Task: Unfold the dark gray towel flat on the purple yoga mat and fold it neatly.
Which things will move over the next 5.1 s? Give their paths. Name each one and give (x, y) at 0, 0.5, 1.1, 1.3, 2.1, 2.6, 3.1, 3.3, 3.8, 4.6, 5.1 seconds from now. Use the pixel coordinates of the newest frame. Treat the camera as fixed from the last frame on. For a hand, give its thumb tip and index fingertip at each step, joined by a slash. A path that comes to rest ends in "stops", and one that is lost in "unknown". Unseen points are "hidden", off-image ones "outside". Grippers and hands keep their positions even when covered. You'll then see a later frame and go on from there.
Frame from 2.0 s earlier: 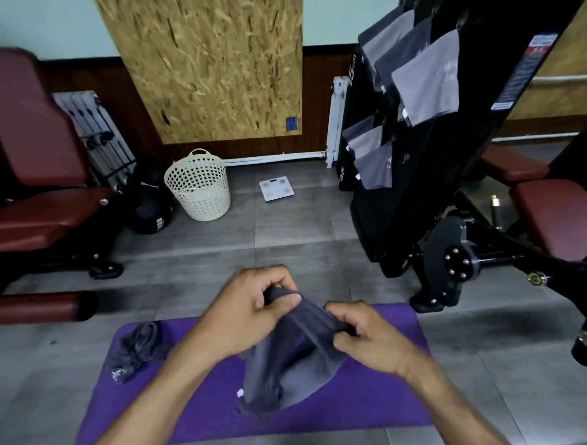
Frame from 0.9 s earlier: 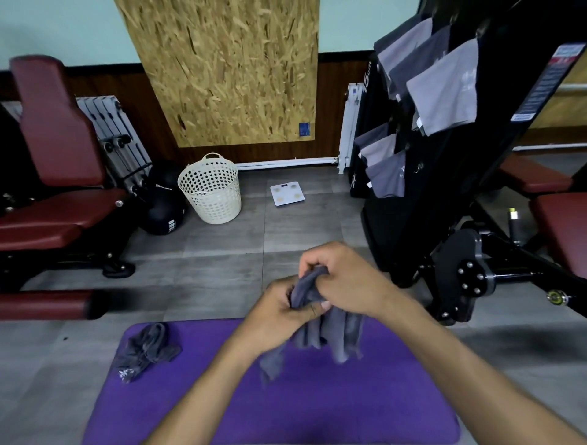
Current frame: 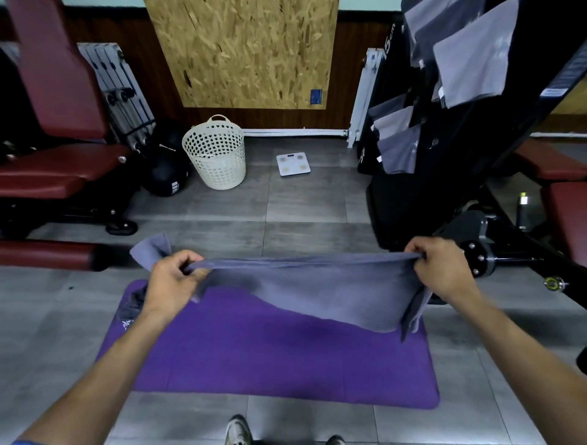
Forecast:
dark gray towel: (307, 286) (283, 333) (225, 388) (235, 393) (280, 284) (286, 320) (283, 340) (280, 341) (284, 344) (292, 337) (293, 337)
left hand: (204, 271)/(201, 271) (158, 337)/(148, 330) (116, 395)/(104, 389) (124, 384)/(116, 378) (220, 306)/(220, 305) (233, 355)/(235, 354) (239, 372)/(240, 371) (266, 365)/(263, 365) (303, 392)/(305, 382) (303, 369)/(312, 347) (303, 369)/(312, 347)
right hand: (421, 263)/(407, 260) (412, 321)/(399, 319) (354, 398)/(352, 404) (354, 375)/(352, 382) (339, 307)/(342, 304) (335, 356)/(338, 356) (335, 382)/(335, 376) (335, 360)/(340, 349) (359, 353)/(356, 358) (356, 325)/(356, 323) (368, 314)/(372, 307)

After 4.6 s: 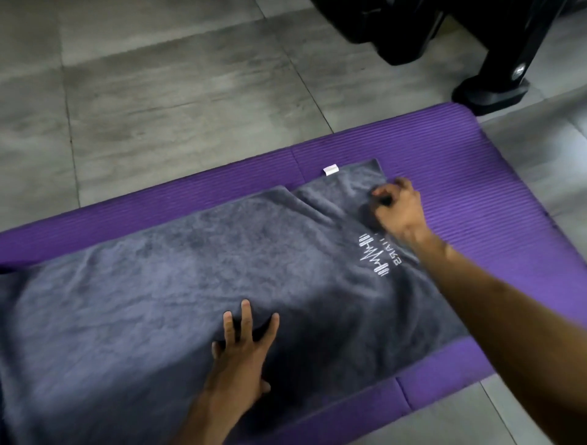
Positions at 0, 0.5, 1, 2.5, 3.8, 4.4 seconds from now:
dark gray towel: (206, 312) (213, 307) (214, 323) (136, 369) (199, 337) (199, 337)
left hand: (272, 380)/(277, 311) (272, 379)/(278, 308) (271, 376)/(275, 312) outside outside (188, 372)/(176, 342)
right hand: (370, 208)/(368, 202) (386, 171)/(389, 152) (434, 326)/(446, 304) outside outside outside/(243, 443)

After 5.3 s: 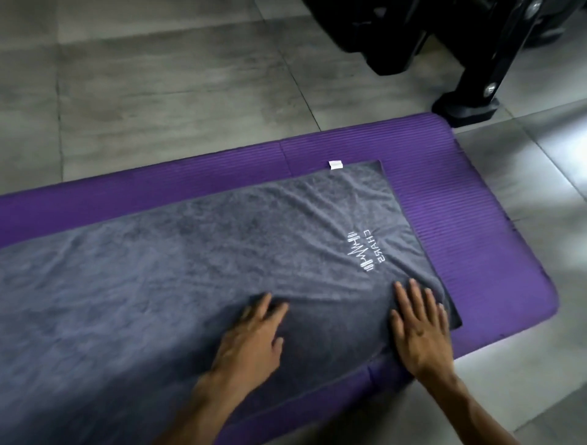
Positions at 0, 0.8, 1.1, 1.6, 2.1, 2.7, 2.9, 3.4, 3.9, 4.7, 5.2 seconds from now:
dark gray towel: (179, 317) (179, 317) (179, 317) (179, 317) (182, 308) (213, 305) (235, 296) (242, 301) (279, 291) (292, 284) (270, 284)
left hand: (287, 337)/(286, 295) (304, 406)/(313, 318) (297, 383)/(315, 315) (91, 413)/(94, 396) outside (54, 426)/(48, 402) (151, 417)/(162, 389) (166, 435)/(166, 406) (281, 393)/(286, 376) (170, 404)/(174, 401) (156, 420)/(135, 411)
right hand: (400, 315)/(407, 293) (344, 199)/(353, 178) (397, 325)/(410, 304) (162, 390)/(162, 358) (85, 411)/(71, 380) (53, 329)/(69, 302) (75, 299)/(97, 269) (115, 262)/(114, 240) (207, 208)/(202, 207) (217, 265)/(217, 238) (119, 258)/(143, 248)

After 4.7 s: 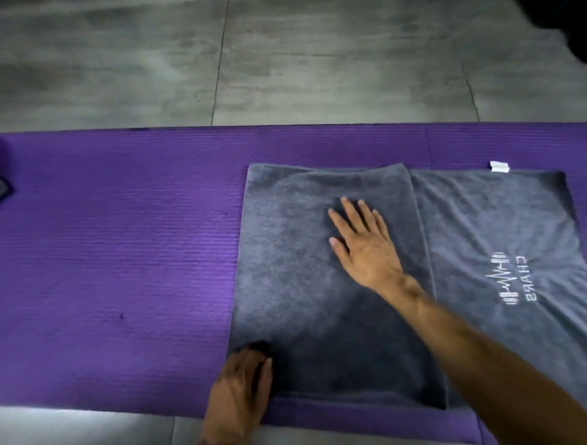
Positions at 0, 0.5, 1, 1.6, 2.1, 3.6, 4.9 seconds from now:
dark gray towel: (408, 284) (388, 277) (310, 278) (279, 277) (288, 280) (316, 279) (316, 279)
left hand: (269, 354)/(269, 351) (250, 361)/(232, 344) (153, 369)/(131, 361) (307, 399)/(287, 362) (338, 409)/(345, 380) (240, 185)/(223, 164) (216, 349)/(215, 320)
right hand: (333, 238)/(336, 211) (249, 204)/(267, 201) (171, 184)/(177, 195) (263, 185)/(271, 175) (310, 168)/(307, 151) (371, 211)/(387, 182) (409, 366)/(437, 338)

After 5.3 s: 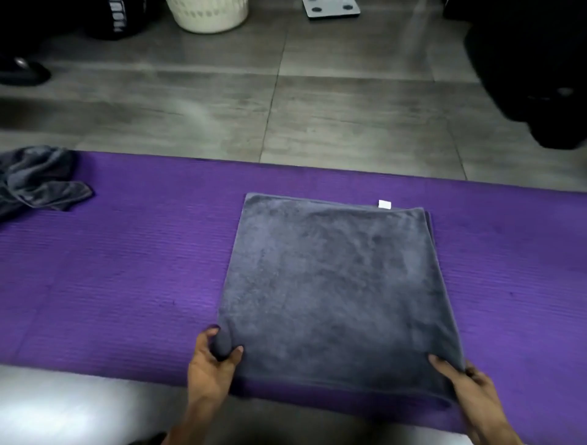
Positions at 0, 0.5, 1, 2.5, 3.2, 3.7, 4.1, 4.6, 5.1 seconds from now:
dark gray towel: (338, 292) (335, 317) (336, 281) (334, 317) (331, 304) (335, 296) stops
left hand: (243, 349)/(222, 337) (213, 384)/(223, 385) (252, 318)/(259, 299) (229, 299)/(225, 295) (236, 258)/(240, 248) (262, 283)/(261, 263) (271, 287)/(264, 265) (259, 283)/(245, 264) (239, 307)/(232, 298)
right hand: (423, 364)/(431, 363) (467, 415)/(456, 407) (423, 320)/(422, 303) (439, 320)/(436, 312) (434, 273)/(430, 268) (403, 282)/(408, 266) (393, 294)/(409, 271) (391, 292)/(408, 269) (364, 315)/(363, 294)

